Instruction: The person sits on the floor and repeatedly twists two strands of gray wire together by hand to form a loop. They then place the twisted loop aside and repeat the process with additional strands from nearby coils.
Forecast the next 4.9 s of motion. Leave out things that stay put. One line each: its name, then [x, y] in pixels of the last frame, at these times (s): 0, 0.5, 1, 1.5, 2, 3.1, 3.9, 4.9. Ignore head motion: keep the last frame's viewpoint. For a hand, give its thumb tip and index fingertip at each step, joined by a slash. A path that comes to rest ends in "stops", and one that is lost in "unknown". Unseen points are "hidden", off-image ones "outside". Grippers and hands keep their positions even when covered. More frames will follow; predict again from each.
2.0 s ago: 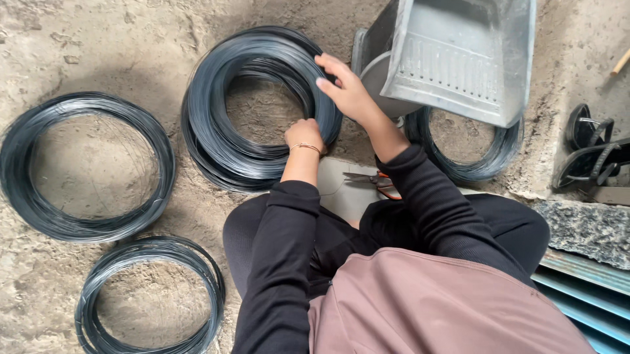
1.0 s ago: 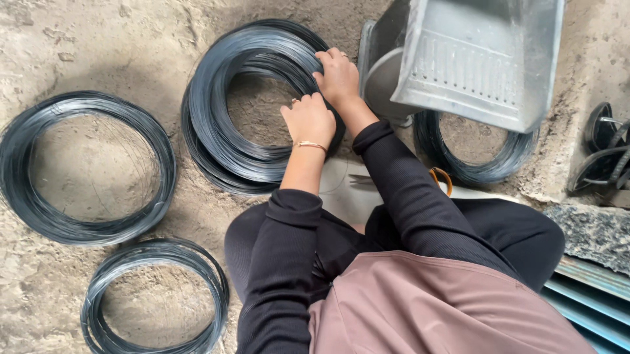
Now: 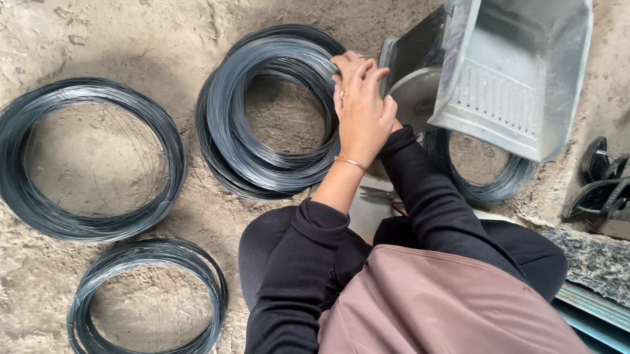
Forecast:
thick blue-gray wire coil: [280, 108] [281, 109] [280, 112] [280, 112] [275, 117] [300, 103] [297, 97] [300, 102]
left hand: [386, 102]/[387, 73] [389, 98]/[388, 73] [394, 100]/[395, 73] [396, 96]/[400, 67] [385, 96]/[387, 67] [270, 108]/[267, 97] [242, 110]/[225, 93] [238, 109]/[228, 94]
right hand: [331, 80]/[334, 61] [326, 64]/[324, 57] [292, 94]/[292, 92] [227, 140]/[237, 135] [231, 139]/[241, 142] [284, 101]/[291, 102] [305, 174]/[305, 121] [297, 162]/[296, 148]

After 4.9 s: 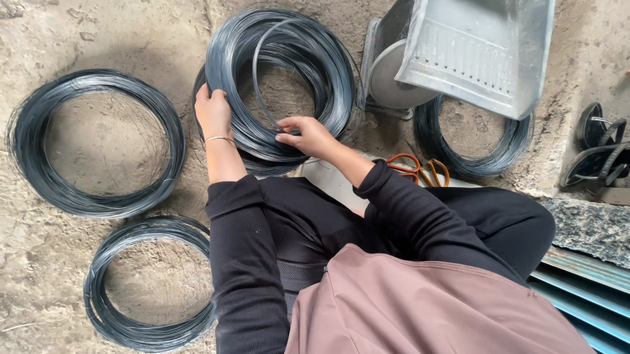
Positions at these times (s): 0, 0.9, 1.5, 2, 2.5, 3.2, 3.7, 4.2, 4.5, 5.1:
thick blue-gray wire coil: [281, 84] [287, 85] [295, 89] [295, 89] [295, 89] [279, 90] [280, 85] [278, 86] [278, 85] [282, 91]
thin gray wire loop bundle: hidden hidden [269, 47] [258, 48] [262, 57] hidden hidden hidden hidden [280, 67]
left hand: [223, 93]/[215, 81] [346, 106]/[334, 119] [311, 98]/[326, 88] [299, 93]/[314, 88] [301, 92]/[313, 88] [328, 121]/[327, 123] [334, 113]/[336, 116] [335, 125]/[332, 116] [334, 113]/[331, 109] [327, 52]/[337, 57]
right hand: [279, 139]/[277, 126] [293, 155]/[293, 162] [354, 132]/[352, 112] [388, 96]/[379, 99] [399, 114]/[425, 95] [352, 110]/[354, 94] [358, 120]/[358, 107] [336, 88]/[345, 77] [340, 83]/[348, 75] [348, 91]/[342, 76]

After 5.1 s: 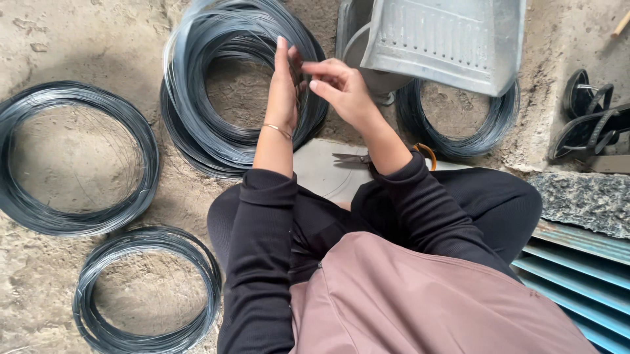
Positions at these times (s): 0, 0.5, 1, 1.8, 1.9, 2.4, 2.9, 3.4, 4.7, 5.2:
thin gray wire loop bundle: [234, 64] [241, 72] [227, 86] [79, 224] [71, 239] [55, 276] [42, 287] [101, 298] outside outside
scissors with red-orange handles: [362, 159] [362, 159] [362, 159] [362, 159] [362, 159] [371, 160] [377, 200] [286, 209] [297, 150] [297, 150]
left hand: [279, 44]/[298, 47] [252, 59]/[297, 60] [277, 93]/[272, 78] [5, 304]/[32, 325] [27, 312]/[21, 346] outside outside/[44, 313] outside [373, 40]/[378, 57] [385, 26]/[358, 53]
right hand: [311, 83]/[303, 68] [326, 91]/[317, 76] [291, 142]/[281, 105] [404, 127]/[400, 124] [404, 140]/[399, 140] [400, 157]/[380, 156] [412, 233]/[366, 217] [317, 197]/[294, 250] [569, 52]/[564, 53] [523, 42]/[520, 42]

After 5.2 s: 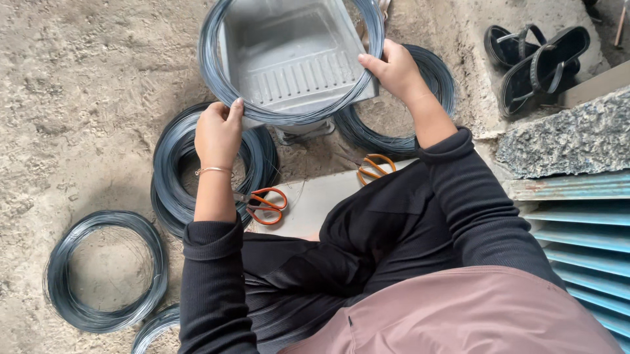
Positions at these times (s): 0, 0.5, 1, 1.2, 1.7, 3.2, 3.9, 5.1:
thin gray wire loop bundle: [291, 44] [299, 81] [299, 81] [299, 81] [299, 81] [317, 274] [331, 241] [328, 251]
left hand: [240, 100]/[231, 125] [235, 106]/[230, 136] [247, 139]/[239, 171] [246, 153]/[238, 185] [236, 143]/[236, 150] [263, 328]/[239, 241] [264, 276]/[275, 248] [289, 251]/[293, 235]
right hand: [362, 57]/[367, 56] [374, 62]/[381, 79] [400, 97]/[389, 95] [404, 99]/[393, 96] [414, 74]/[407, 62] [378, 218]/[376, 214] [417, 149]/[402, 141] [353, 228]/[348, 202]

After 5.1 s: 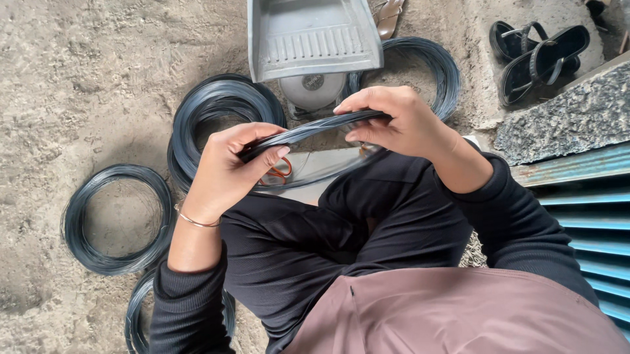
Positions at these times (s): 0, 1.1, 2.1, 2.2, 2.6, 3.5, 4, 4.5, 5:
thin gray wire loop bundle: [320, 148] [319, 97] [338, 61] [331, 57] [330, 56] [316, 96] [329, 134] [311, 121] [344, 82]
left hand: [286, 148]/[291, 132] [243, 105]/[246, 118] [245, 121]/[243, 119] [244, 116]/[244, 116] [219, 109]/[235, 119] [186, 113]/[211, 151] [247, 124]/[247, 168] [210, 108]/[230, 98] [234, 166]/[250, 123]
right hand: [344, 135]/[341, 110] [399, 70]/[422, 22] unknown

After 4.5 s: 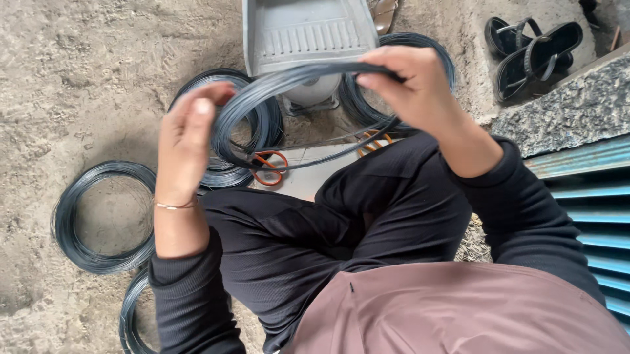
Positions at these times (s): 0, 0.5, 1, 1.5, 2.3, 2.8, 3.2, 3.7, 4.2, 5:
thin gray wire loop bundle: [310, 115] [344, 76] [356, 50] [352, 69] [320, 154] [322, 161] [325, 129] [328, 149] [324, 158] [330, 156]
left hand: [207, 102]/[227, 93] [231, 162]/[247, 118] [260, 129]/[250, 122] [238, 115]/[243, 120] [297, 152]/[302, 140] [303, 162]/[308, 133] [306, 143]/[305, 142] [320, 145]/[314, 148] [308, 138]/[319, 137] [316, 145]/[316, 129]
right hand: [358, 77]/[352, 67] [444, 24]/[437, 16] outside/[545, 26] [478, 47]/[469, 46] [314, 147]/[306, 111] [323, 127]/[326, 126] [329, 149]/[336, 154] [329, 139]/[339, 127] [346, 134]/[329, 136] [335, 138]/[332, 132]

